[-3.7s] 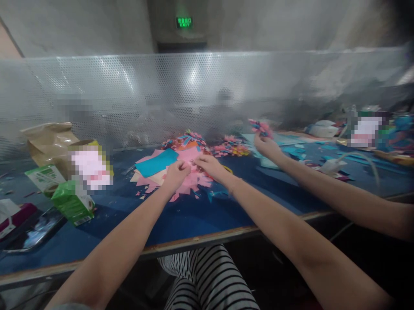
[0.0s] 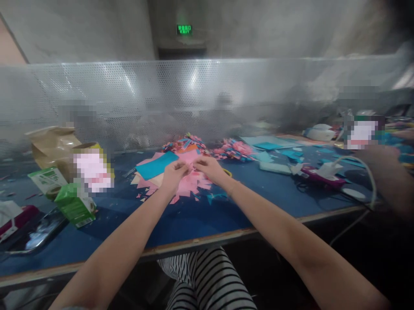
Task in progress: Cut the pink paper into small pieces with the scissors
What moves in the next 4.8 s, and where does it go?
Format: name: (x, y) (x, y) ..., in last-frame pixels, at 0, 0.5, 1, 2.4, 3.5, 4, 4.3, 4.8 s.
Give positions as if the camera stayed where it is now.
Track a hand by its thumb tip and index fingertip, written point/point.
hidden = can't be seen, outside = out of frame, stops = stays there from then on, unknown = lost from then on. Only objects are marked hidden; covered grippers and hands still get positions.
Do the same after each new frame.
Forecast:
left hand: (190, 164)/(187, 163) (191, 165)/(188, 164) (193, 168)/(189, 166) (188, 166)/(187, 165) (189, 170)/(186, 169) (195, 173)/(193, 173) (197, 174)/(195, 173) (193, 166)/(195, 169)

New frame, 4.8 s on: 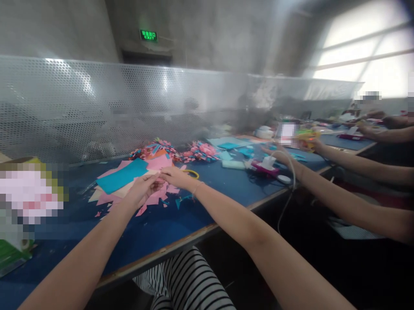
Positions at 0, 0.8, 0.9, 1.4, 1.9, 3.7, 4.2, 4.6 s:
small piece of pink paper: (159, 174) (158, 174) (158, 174) (158, 175) (156, 175) (150, 174) (148, 172) (147, 171)
scissors with orange and yellow handles: (191, 173) (191, 173) (191, 173) (191, 173) (191, 173) hidden (163, 175) (161, 175)
left hand: (159, 174)/(161, 177) (160, 176)/(161, 180) (160, 176)/(160, 181) (158, 173)/(158, 179) (155, 175)/(151, 174) (153, 175)/(149, 174) (149, 168)/(147, 173) (147, 166)/(146, 173)
right hand: (160, 175)/(166, 179) (160, 174)/(167, 179) (160, 175)/(167, 180) (161, 174)/(168, 179) (159, 179)/(158, 173) unknown

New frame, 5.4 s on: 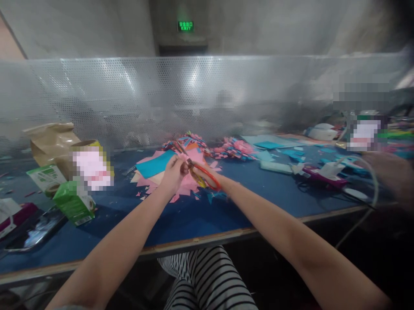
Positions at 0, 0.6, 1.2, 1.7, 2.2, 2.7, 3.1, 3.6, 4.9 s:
small piece of pink paper: (184, 159) (185, 161) (187, 163) (189, 165) (192, 164) (192, 166) (192, 167) (191, 164) (193, 167)
scissors with orange and yellow handles: (195, 166) (200, 159) (213, 165) (225, 170) stops
left hand: (186, 157)/(182, 164) (186, 158)/(184, 161) (191, 164)/(186, 165) (194, 167)/(192, 167) (192, 163)/(191, 166) (194, 168)/(192, 170) (193, 170)/(192, 170) stops
right hand: (192, 169)/(191, 172) (199, 167)/(200, 158) (198, 160)/(195, 160) (193, 166)/(194, 168) (194, 166)/(194, 164) (191, 168)/(193, 167) (193, 170)/(194, 168) stops

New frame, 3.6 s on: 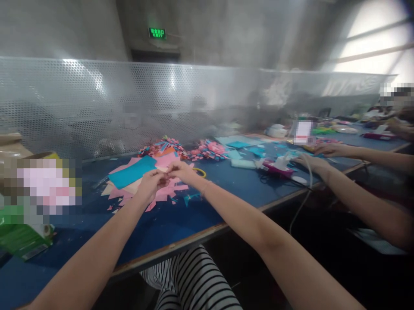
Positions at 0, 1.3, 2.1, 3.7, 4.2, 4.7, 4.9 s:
scissors with orange and yellow handles: (199, 172) (199, 172) (199, 172) (199, 172) (199, 172) (186, 173) (182, 173)
left hand: (167, 176)/(165, 175) (165, 175)/(166, 175) (168, 175)/(169, 177) (167, 174)/(167, 178) (165, 171)/(165, 178) (146, 174)/(145, 181) (144, 175)/(139, 182)

